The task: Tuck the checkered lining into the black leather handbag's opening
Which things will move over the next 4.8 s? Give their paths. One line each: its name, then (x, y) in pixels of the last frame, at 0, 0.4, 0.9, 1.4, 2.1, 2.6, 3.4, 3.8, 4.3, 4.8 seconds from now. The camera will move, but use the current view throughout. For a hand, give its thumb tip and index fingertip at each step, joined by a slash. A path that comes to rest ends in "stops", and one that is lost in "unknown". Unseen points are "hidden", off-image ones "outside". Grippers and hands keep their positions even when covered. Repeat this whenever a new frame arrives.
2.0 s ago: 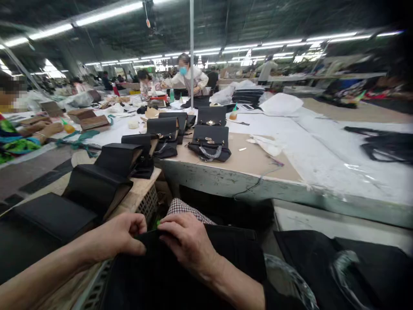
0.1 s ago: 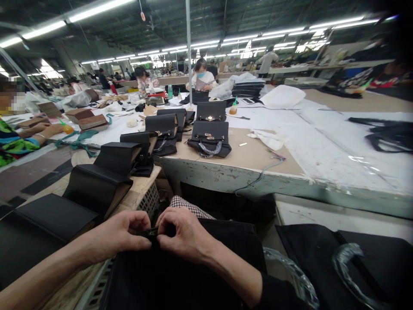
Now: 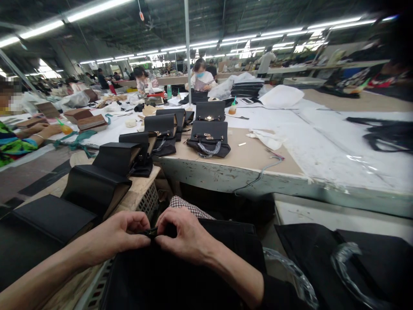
black leather handbag: (184, 274) (184, 273) (182, 275) (182, 279) (184, 273) (189, 266) (189, 273) (194, 272) (190, 271) (189, 275)
left hand: (153, 240)/(148, 237) (156, 236)/(149, 240) (153, 240)/(147, 241) (149, 245)/(142, 242) (157, 244)/(155, 234) (163, 235)/(161, 238) (162, 237)/(167, 236) (168, 235)/(168, 240) (168, 234)/(164, 241) (167, 237)/(164, 244)
right hand: (159, 240)/(160, 236) (159, 233)/(162, 233) (158, 235)/(162, 235) (153, 242)/(154, 230) (155, 236)/(154, 226) (184, 233)/(176, 224) (180, 239)/(174, 232) (179, 239)/(170, 230) (179, 243)/(177, 236) (178, 248)/(178, 240)

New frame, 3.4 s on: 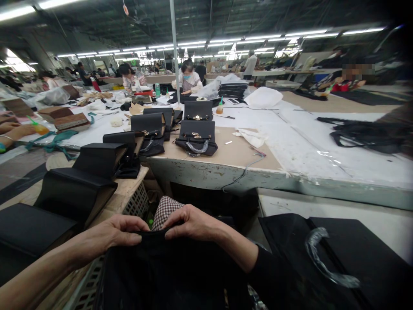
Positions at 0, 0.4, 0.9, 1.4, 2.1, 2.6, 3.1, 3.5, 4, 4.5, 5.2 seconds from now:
black leather handbag: (174, 272) (180, 271) (177, 270) (175, 274) (191, 250) (191, 252) (188, 260) (193, 263) stops
left hand: (146, 239)/(153, 237) (153, 236)/(154, 241) (153, 235)/(150, 243) (153, 239)/(150, 246) (160, 215)/(157, 207) (163, 218)/(162, 214) (159, 221)/(159, 220) (161, 219)/(162, 219) (163, 225)/(160, 230) (161, 228)/(160, 232) (167, 224)/(165, 229)
right hand: (166, 239)/(161, 233) (165, 239)/(156, 231) (165, 243)/(164, 236) (165, 248)/(165, 240) (174, 225)/(180, 221) (180, 224)/(180, 224) (179, 223)/(181, 225) (179, 224)/(183, 225) (176, 225)/(178, 225) (175, 225)/(178, 224) (177, 225)/(174, 223)

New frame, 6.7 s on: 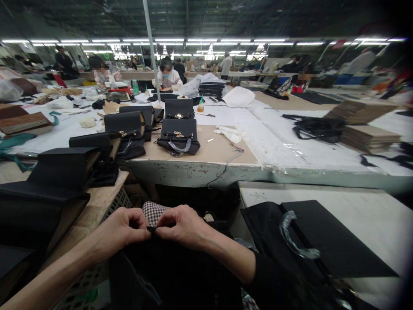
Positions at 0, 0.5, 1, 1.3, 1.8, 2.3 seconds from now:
left hand: (151, 234)/(142, 236) (149, 233)/(142, 233) (139, 242)/(140, 231) (139, 241)/(139, 237) (143, 239)/(142, 237) (143, 241)/(139, 240)
right hand: (159, 232)/(156, 233) (158, 234)/(160, 237) (160, 232)/(171, 236) (161, 234)/(170, 239) (161, 235)/(169, 240) (147, 248)/(151, 248)

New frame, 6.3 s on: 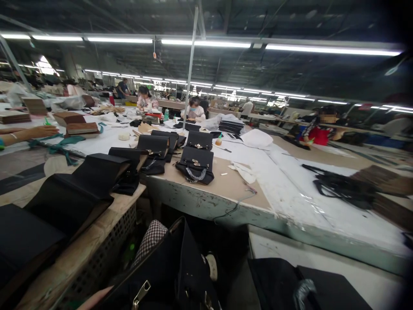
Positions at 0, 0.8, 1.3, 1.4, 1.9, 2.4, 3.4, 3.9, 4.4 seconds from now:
black leather handbag: hidden (154, 275) (151, 284) (147, 286) (136, 299) (140, 300) (146, 299) (151, 294) (141, 300)

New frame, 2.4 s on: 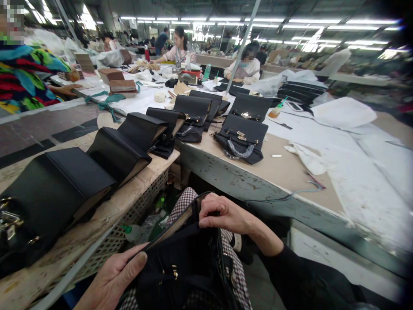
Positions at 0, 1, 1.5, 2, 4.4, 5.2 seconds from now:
black leather handbag: (181, 263) (184, 262) (189, 259) (178, 257) (223, 258) (226, 267)
right hand: (199, 226)/(203, 226) (194, 219)/(198, 218) (192, 215)/(196, 215) (193, 213)/(196, 206) outside/(273, 259) (276, 286)/(254, 261)

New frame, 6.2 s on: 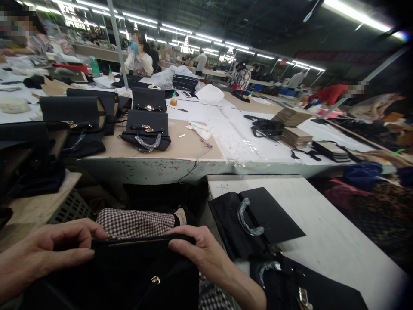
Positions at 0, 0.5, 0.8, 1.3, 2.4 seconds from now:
black leather handbag: (123, 277) (125, 279) (127, 280) (127, 279) (131, 280)
left hand: (98, 247)/(79, 260) (98, 248)/(82, 256) (101, 244)/(86, 252) (104, 241)/(82, 252) (113, 241)/(99, 246)
right hand: (170, 243)/(163, 233) (167, 238)/(164, 239) (168, 240)/(165, 238) (170, 242)/(166, 251) (130, 248)/(147, 250)

